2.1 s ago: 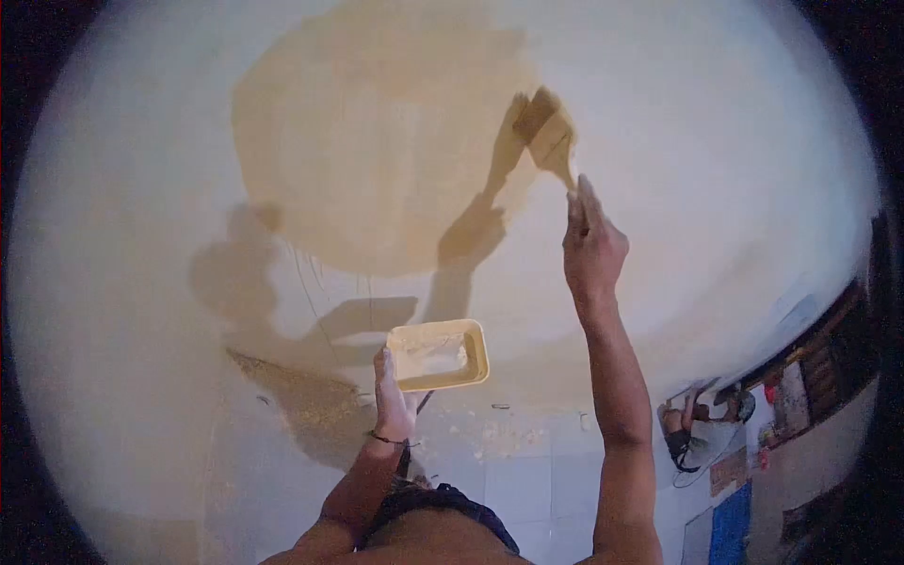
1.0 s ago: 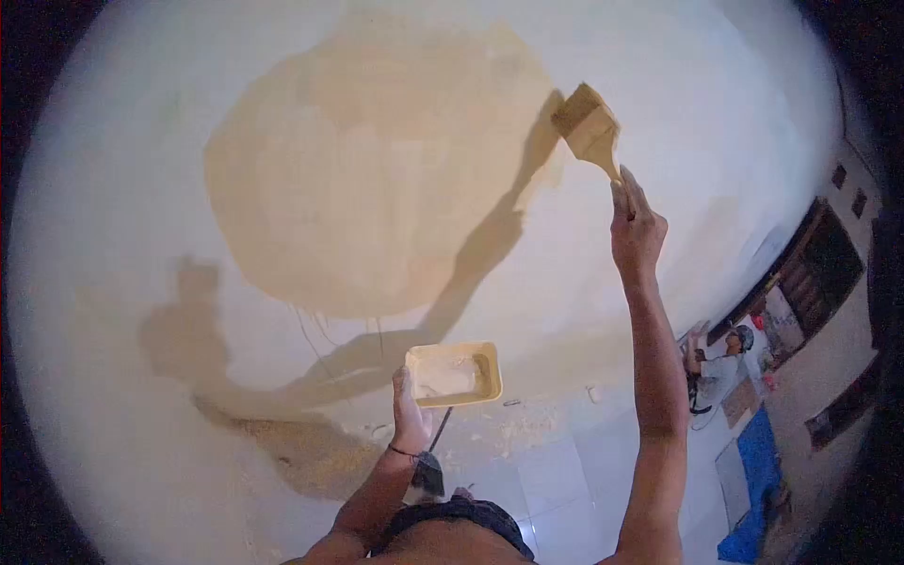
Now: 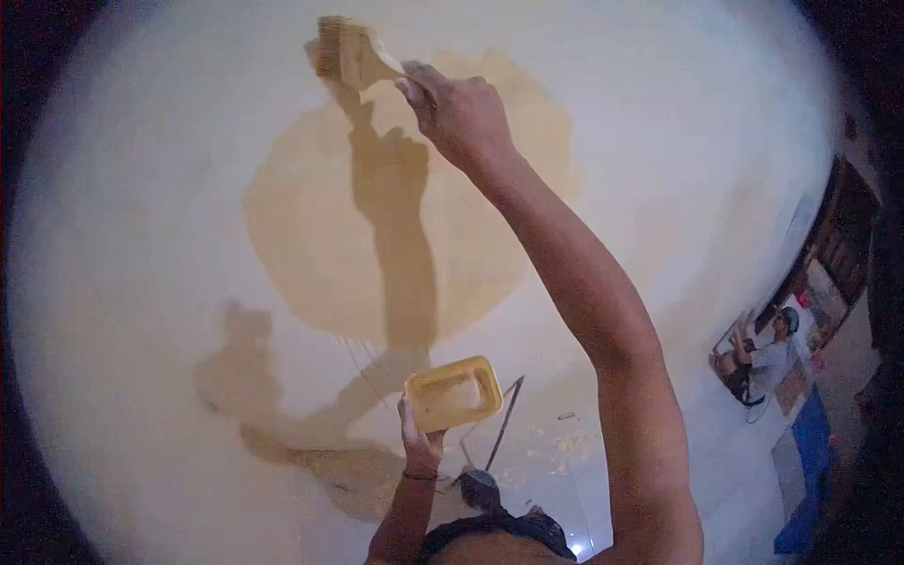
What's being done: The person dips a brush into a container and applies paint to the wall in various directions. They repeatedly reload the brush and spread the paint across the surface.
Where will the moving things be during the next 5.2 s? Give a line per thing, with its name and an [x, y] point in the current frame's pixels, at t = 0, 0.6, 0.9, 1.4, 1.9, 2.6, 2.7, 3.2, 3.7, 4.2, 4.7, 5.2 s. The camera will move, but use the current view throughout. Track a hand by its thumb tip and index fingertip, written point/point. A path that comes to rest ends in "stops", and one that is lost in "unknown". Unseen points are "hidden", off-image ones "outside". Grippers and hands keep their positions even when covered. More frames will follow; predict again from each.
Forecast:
wide flat paintbrush: [370, 59] [420, 39] [345, 91] [399, 66] [409, 82] [334, 222] [334, 186] [358, 255] [396, 308] [499, 315] [509, 236] [484, 304]
yellow rectangular paint container: [453, 394] [446, 392] [453, 386] [452, 379] [453, 372] [431, 392] [430, 392] [430, 397] [423, 404] [434, 406] stops
left hand: [405, 400]/[419, 385] [399, 402]/[408, 387] [404, 401]/[411, 383] [404, 399]/[411, 381] [409, 395]/[415, 378] [394, 407]/[401, 393] [392, 408]/[401, 393] [394, 412]/[403, 400] [390, 422]/[400, 409] [401, 416]/[412, 405] stops
right hand: [410, 88]/[415, 68] [461, 69]/[464, 60] [380, 114]/[385, 115] [417, 100]/[417, 103] [428, 124]/[432, 112] [364, 239]/[369, 231] [361, 208]/[368, 201] [386, 267]/[389, 259] [417, 319]/[422, 313] [523, 330]/[525, 318] [536, 255]/[544, 254] [499, 325]/[506, 324]

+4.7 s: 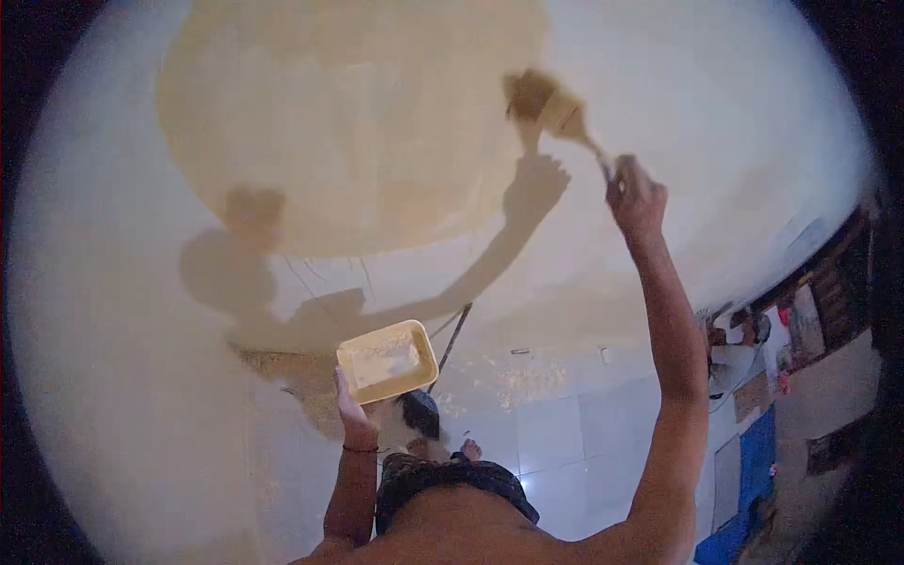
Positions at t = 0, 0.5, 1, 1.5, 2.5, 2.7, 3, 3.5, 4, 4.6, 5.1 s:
wide flat paintbrush: [569, 121] [475, 222] [457, 220] [600, 1] [528, 165] [480, 241] [506, 294] [518, 309] [395, 239] [326, 265] [450, 275]
yellow rectangular paint container: [386, 362] [387, 366] [390, 366] [395, 364] [398, 363] [384, 364] [363, 372] [375, 377] [383, 380] [329, 405] [350, 397]
left hand: [337, 372]/[354, 356] [339, 382]/[355, 363] [340, 385]/[353, 363] [344, 386]/[358, 365] [335, 373]/[361, 350] [323, 371]/[343, 352] [306, 378]/[327, 360] [312, 383]/[332, 357] [325, 411]/[330, 379] [290, 429]/[292, 407] [305, 415]/[313, 393]
right hand: [606, 163]/[617, 165] [492, 256]/[502, 256] [493, 242]/[500, 232] [636, 50]/[647, 64] [540, 212]/[538, 231] [484, 277]/[477, 295] [504, 335]/[485, 342] [519, 350]/[509, 346] [445, 279]/[441, 256] [347, 286]/[342, 268] [489, 304]/[485, 283]

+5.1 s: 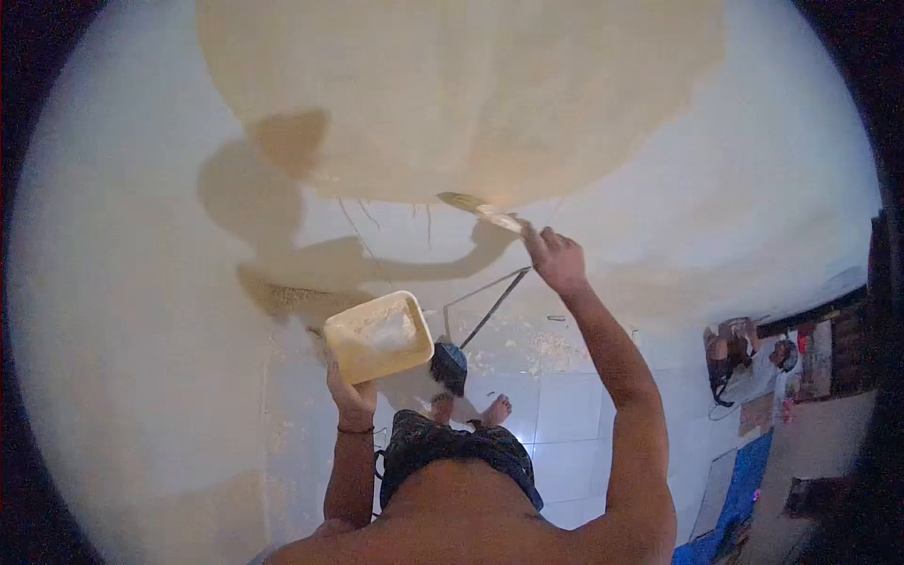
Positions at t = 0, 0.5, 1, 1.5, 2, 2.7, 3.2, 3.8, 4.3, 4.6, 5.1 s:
wide flat paintbrush: [489, 213] [470, 206] [343, 187] [273, 109] [351, 202] [362, 210] [369, 185] [407, 205] [349, 177] [301, 60] [319, 51]
yellow rectangular paint container: [379, 338] [385, 347] [337, 384] [334, 378] [333, 371] [341, 366] [341, 361] [344, 359] [342, 364] [337, 360] [335, 355]
left hand: [330, 353]/[342, 332] [333, 361]/[345, 339] [300, 411]/[303, 390] [297, 406]/[300, 386] [298, 397]/[301, 376] [306, 391]/[311, 372] [309, 387]/[312, 369] [311, 382]/[317, 365] [310, 388]/[314, 369] [306, 385]/[310, 366] [304, 381]/[306, 363]
right hand: [530, 246]/[525, 223] [507, 234]/[504, 215] [379, 211]/[378, 194] [315, 140]/[313, 116] [378, 224]/[378, 207] [391, 232]/[390, 218] [400, 211]/[400, 197] [431, 228]/[437, 218] [379, 194]/[382, 185] [339, 80]/[350, 74] [347, 68]/[370, 68]

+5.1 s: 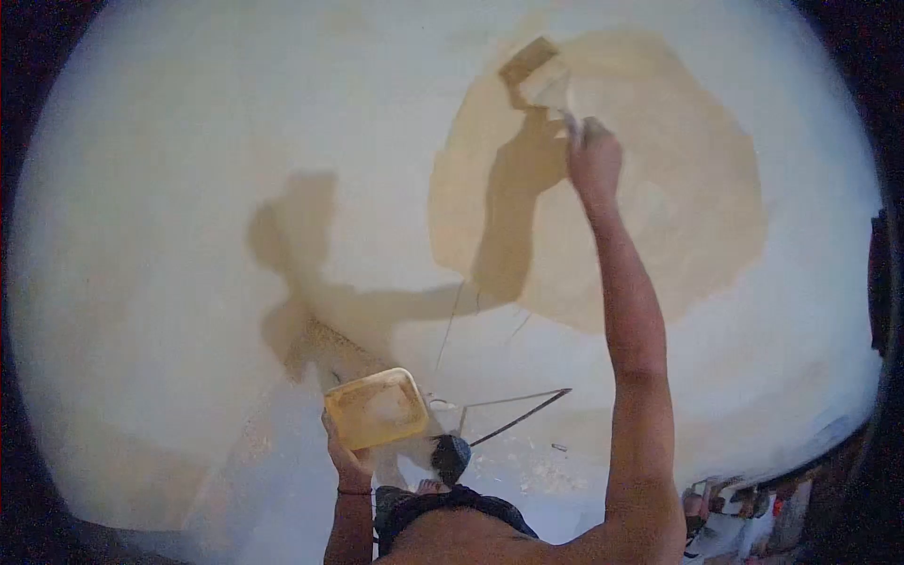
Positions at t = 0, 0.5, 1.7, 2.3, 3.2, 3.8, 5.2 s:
wide flat paintbrush: [545, 85] [560, 67] [615, 13] [541, 55] outside hidden hidden
yellow rectangular paint container: [376, 408] [381, 396] [374, 393] [379, 395] [391, 402] [413, 407] [424, 404]
left hand: [326, 419]/[334, 400] [331, 404]/[341, 382] [323, 405]/[333, 381] [325, 409]/[338, 382] [329, 396]/[360, 380] [333, 402]/[370, 381] [335, 403]/[374, 376]
right hand: [566, 119]/[579, 133] [575, 108]/[590, 123] [613, 71]/[624, 75] [587, 102]/[597, 102] outside unknown

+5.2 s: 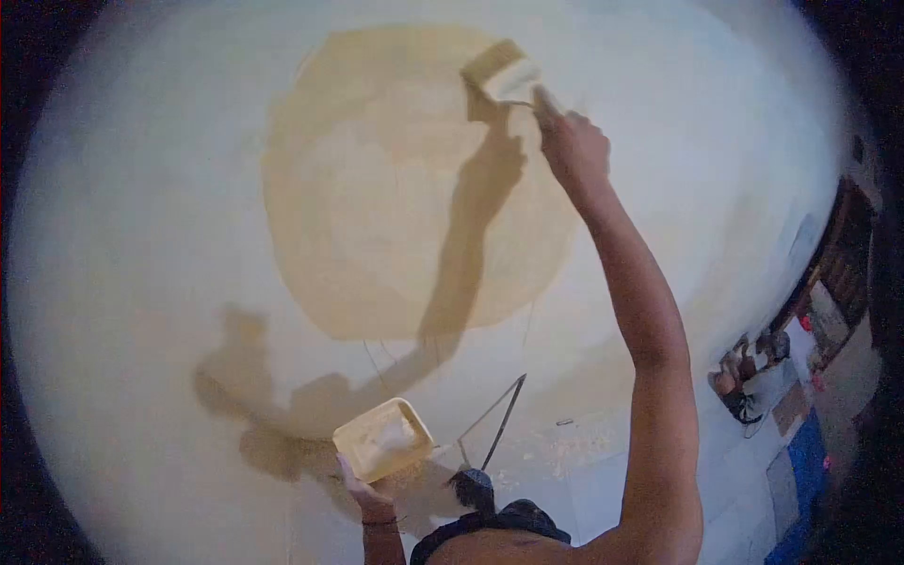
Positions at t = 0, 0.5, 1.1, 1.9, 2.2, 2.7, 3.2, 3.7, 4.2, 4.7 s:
wide flat paintbrush: [513, 81] [519, 59] [579, 19] [562, 108] [526, 237] [570, 445] [649, 119] [587, 180] [518, 243] [508, 256]
yellow rectangular paint container: [383, 439] [390, 431] [469, 415] [473, 437] [464, 464] [509, 412] [490, 314] [441, 338] [430, 357] [402, 379]
left hand: [338, 459]/[351, 438] [343, 450]/[356, 430] [415, 449]/[416, 417] [413, 474]/[417, 440] [410, 488]/[410, 459] [450, 433]/[439, 406] [405, 317]/[418, 295] [372, 344]/[371, 330] [371, 373]/[378, 353] [348, 396]/[358, 377]
right hand: [542, 120]/[538, 93] [544, 95]/[542, 69] [604, 59]/[597, 30] [578, 158]/[581, 122] [541, 285]/[544, 249] [578, 467]/[574, 471] [669, 161]/[666, 139] [602, 211]/[606, 191] [527, 271]/[530, 258] [511, 283]/[519, 274]

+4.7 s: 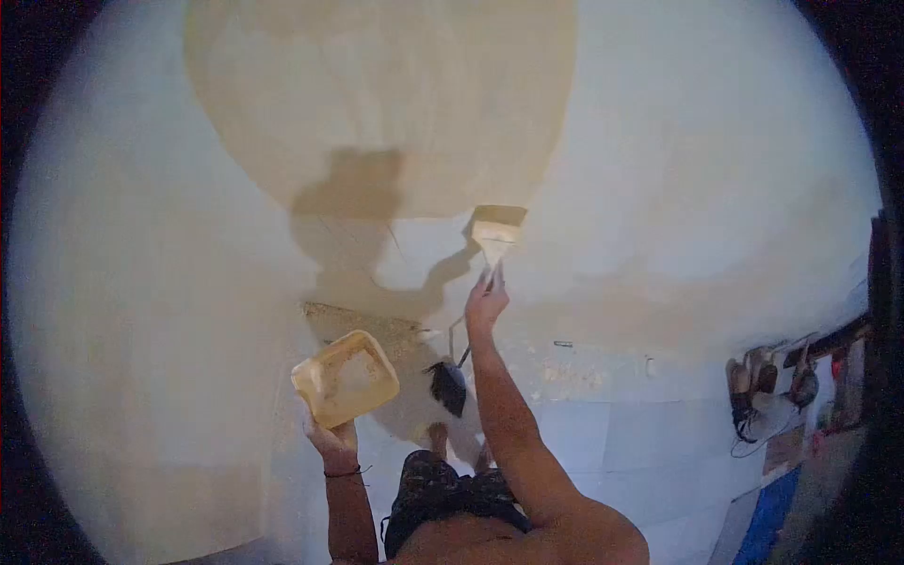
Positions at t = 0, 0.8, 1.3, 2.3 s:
wide flat paintbrush: [496, 237] [526, 325] [483, 384] [560, 489]
yellow rectangular paint container: [346, 379] [361, 390] [382, 392] [386, 437]
left hand: [299, 397]/[313, 373] [310, 403]/[319, 371] [323, 397]/[343, 372] [299, 411]/[329, 391]
right hand: [490, 271]/[505, 259] [513, 354]/[524, 342] [480, 417]/[487, 404] [544, 525]/[539, 519]

